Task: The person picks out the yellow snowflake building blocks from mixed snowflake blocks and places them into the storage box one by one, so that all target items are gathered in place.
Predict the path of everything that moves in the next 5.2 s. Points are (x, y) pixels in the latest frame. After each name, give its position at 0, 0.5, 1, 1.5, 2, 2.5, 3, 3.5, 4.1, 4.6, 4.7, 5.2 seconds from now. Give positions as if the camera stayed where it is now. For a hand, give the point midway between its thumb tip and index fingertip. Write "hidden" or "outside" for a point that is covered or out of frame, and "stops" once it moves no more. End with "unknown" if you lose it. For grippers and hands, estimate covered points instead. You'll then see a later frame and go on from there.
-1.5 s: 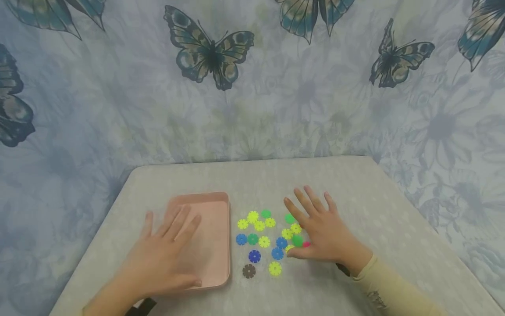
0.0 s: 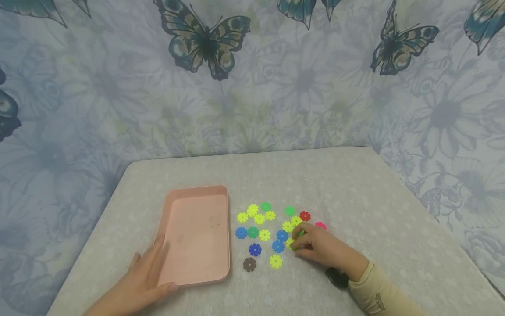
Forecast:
yellow snowflake block: (290, 243) (291, 245) (292, 248) (292, 249) (292, 246) (247, 208) (178, 212) (179, 216) (183, 214) stops
right hand: (286, 252) (283, 248) (285, 250) (285, 251) (285, 248) (237, 213) (172, 211) (176, 218) (187, 199) (243, 248) (247, 254) (256, 263)

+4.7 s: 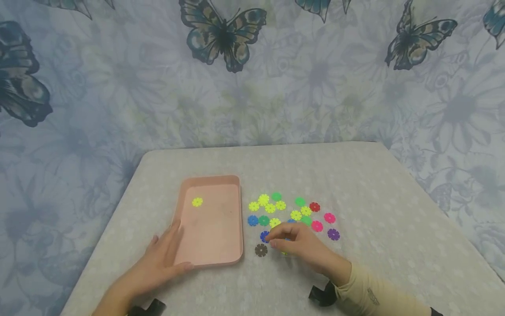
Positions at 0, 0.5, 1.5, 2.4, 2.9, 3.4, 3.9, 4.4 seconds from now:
right hand: (261, 240) (269, 249) (274, 256) (276, 256) (277, 257) (282, 256) (282, 256) (277, 256)

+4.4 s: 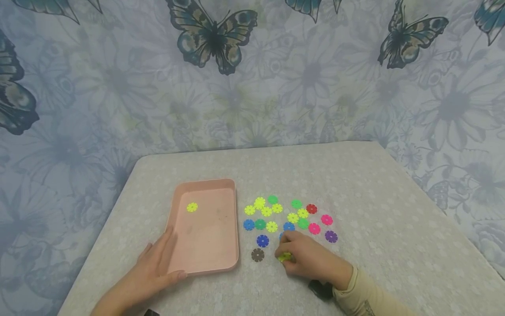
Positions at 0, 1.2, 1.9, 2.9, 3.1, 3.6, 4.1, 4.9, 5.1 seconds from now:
yellow snowflake block: (284, 257) (184, 199) hidden (191, 222) stops
yellow snowflake block: (272, 226) (272, 226) (272, 226) (272, 226) (272, 226) (274, 227) (272, 229) (274, 237) (274, 238)
right hand: (274, 261) (178, 202) (185, 223) (221, 192) (258, 196) (261, 232) (263, 235) (264, 240) (264, 241)

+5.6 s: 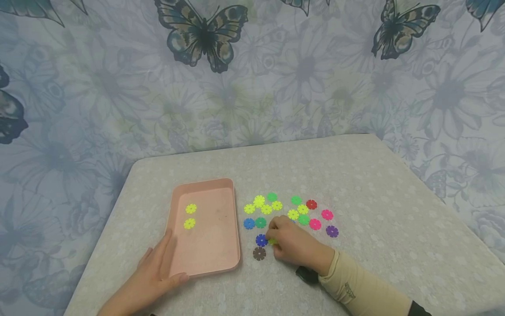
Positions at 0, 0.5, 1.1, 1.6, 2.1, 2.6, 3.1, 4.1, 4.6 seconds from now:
right hand: (266, 243) (267, 246) (267, 248) (268, 249) (270, 249) stops

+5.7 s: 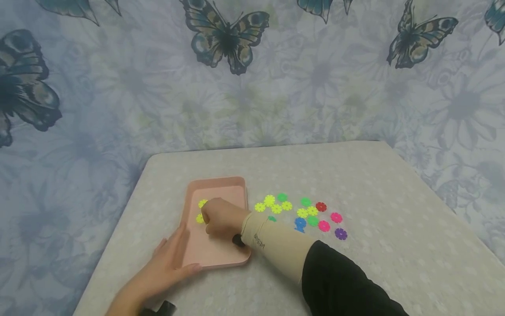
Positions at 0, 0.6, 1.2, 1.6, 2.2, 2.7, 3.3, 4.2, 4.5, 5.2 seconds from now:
right hand: (207, 226) (208, 229) (210, 205) (250, 200) (251, 210) (252, 212) (253, 213) (257, 214) stops

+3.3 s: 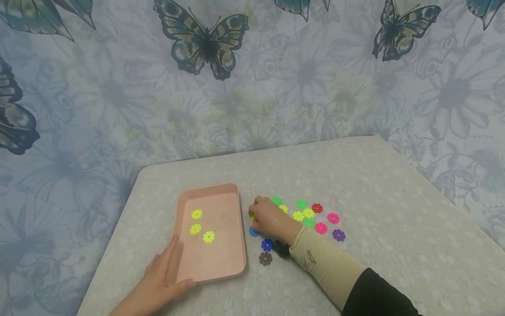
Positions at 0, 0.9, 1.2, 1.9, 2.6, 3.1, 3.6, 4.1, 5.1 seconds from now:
yellow snowflake block: (254, 218) (258, 220) (258, 220) (259, 217) (207, 208) (204, 218) (207, 223) (206, 222) (210, 220)
right hand: (246, 220) (250, 221) (251, 222) (254, 222) (207, 210) (202, 223) (204, 224) (202, 223) (265, 196)

